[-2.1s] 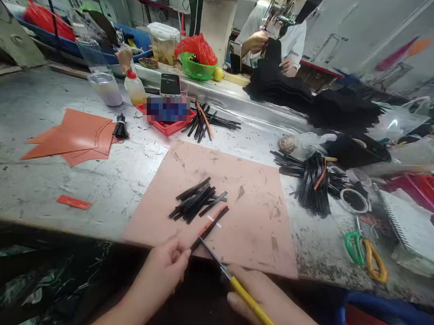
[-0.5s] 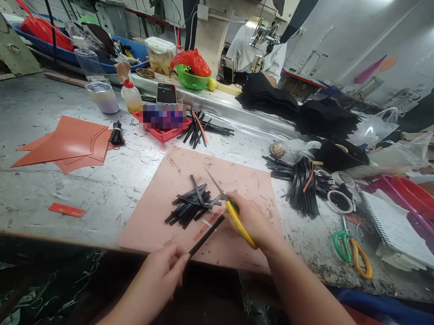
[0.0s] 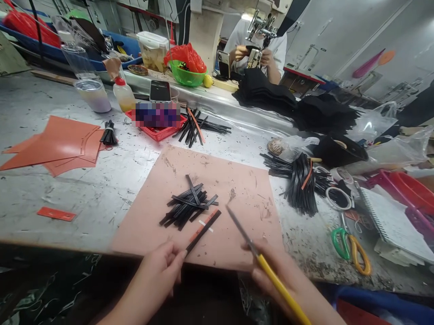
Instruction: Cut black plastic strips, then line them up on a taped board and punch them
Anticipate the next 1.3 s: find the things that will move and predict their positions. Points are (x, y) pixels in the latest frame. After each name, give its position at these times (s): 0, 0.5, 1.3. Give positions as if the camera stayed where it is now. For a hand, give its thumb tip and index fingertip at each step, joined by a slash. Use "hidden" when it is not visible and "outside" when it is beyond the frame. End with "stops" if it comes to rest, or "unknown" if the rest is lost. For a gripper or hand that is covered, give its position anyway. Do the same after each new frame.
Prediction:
yellow and green handled scissors: (261, 260) (227, 289) (211, 269)
long black plastic strip bunch: (199, 236) (199, 238) (173, 231)
left hand: (190, 248)/(181, 265) (191, 250)/(183, 265) (171, 235)/(166, 248)
right hand: (250, 267)/(242, 249) (220, 305)/(216, 297) (198, 285)/(201, 276)

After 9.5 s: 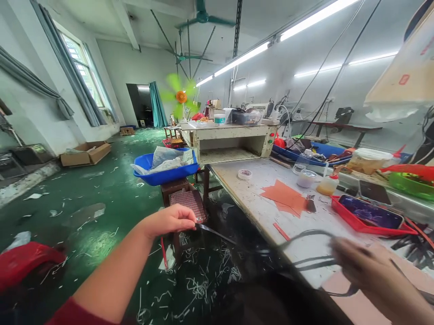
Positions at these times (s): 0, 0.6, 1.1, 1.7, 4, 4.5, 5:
yellow and green handled scissors: hidden hidden hidden hidden (325, 306) (314, 266) (306, 239)
long black plastic strip bunch: (278, 246) (256, 227) (275, 225) (231, 252) (297, 238) (288, 235) (277, 178)
left hand: (197, 225)/(193, 230) (216, 228)/(211, 234) (221, 228)/(221, 221) (224, 227)/(224, 234) (296, 237)/(294, 248) (289, 234)/(288, 247) (288, 170)/(286, 175)
right hand: (335, 237)/(342, 244) (291, 226)/(294, 237) (293, 226)/(299, 240) (243, 268)/(240, 274) (325, 308)/(301, 293) unknown

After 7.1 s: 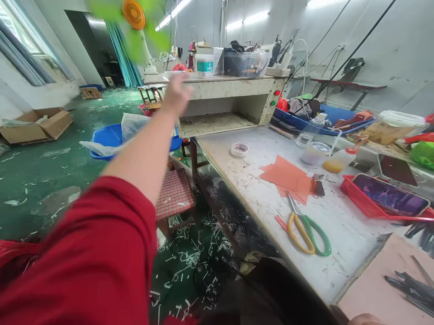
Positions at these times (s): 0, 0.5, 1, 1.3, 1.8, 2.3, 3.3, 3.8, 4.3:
yellow and green handled scissors: (302, 227) (302, 227) (302, 227) (302, 227) (302, 227) (302, 227) (302, 227) (306, 212) (323, 220)
long black plastic strip bunch: hidden hidden hidden (346, 305) outside outside outside (330, 285) (330, 277)
left hand: (192, 84)/(186, 83) (229, 186)/(226, 178) (309, 284)/(314, 297) (351, 303)/(332, 306) outside outside outside (337, 289)/(327, 297) (344, 284)/(332, 290)

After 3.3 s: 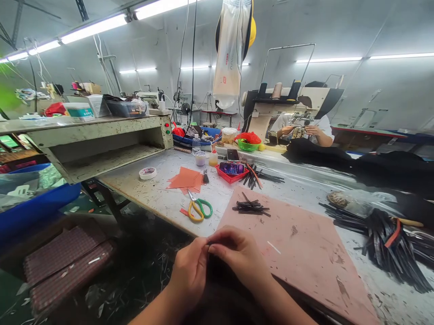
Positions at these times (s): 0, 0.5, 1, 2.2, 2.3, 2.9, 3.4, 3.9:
yellow and green handled scissors: (197, 207) (194, 205) (206, 205) (306, 231) (301, 229) (353, 271) (312, 310) (304, 294)
long black plastic strip bunch: (207, 246) (182, 238) (185, 234) (276, 246) stops
left hand: (205, 248)/(216, 251) (181, 237)/(186, 246) (186, 232)/(190, 241) (259, 248)/(258, 261) (261, 249)/(258, 263) (267, 251)/(261, 266) (268, 252)/(265, 268) (268, 253)/(266, 268)
right hand: (210, 248)/(210, 242) (191, 216)/(190, 217) (199, 216)/(201, 199) (297, 236)/(301, 222) (293, 236)/(296, 218) (339, 260)/(329, 251) (303, 306)/(299, 309) (302, 289)/(291, 292)

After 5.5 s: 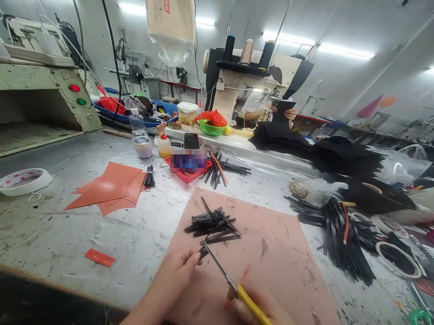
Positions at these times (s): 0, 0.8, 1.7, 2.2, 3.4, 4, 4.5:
yellow and green handled scissors: (240, 290) (268, 264) outside outside hidden outside (244, 289)
long black plastic strip bunch: (203, 253) (243, 306) (242, 294) (246, 295) (246, 293) (242, 272) (213, 249)
left hand: (200, 249)/(197, 266) outside (228, 318)/outside (233, 320)/outside (232, 320)/outside (235, 289)/(233, 308) (212, 254)/(212, 269)
right hand: (235, 301)/(231, 304) (271, 280)/(257, 254) outside outside unknown

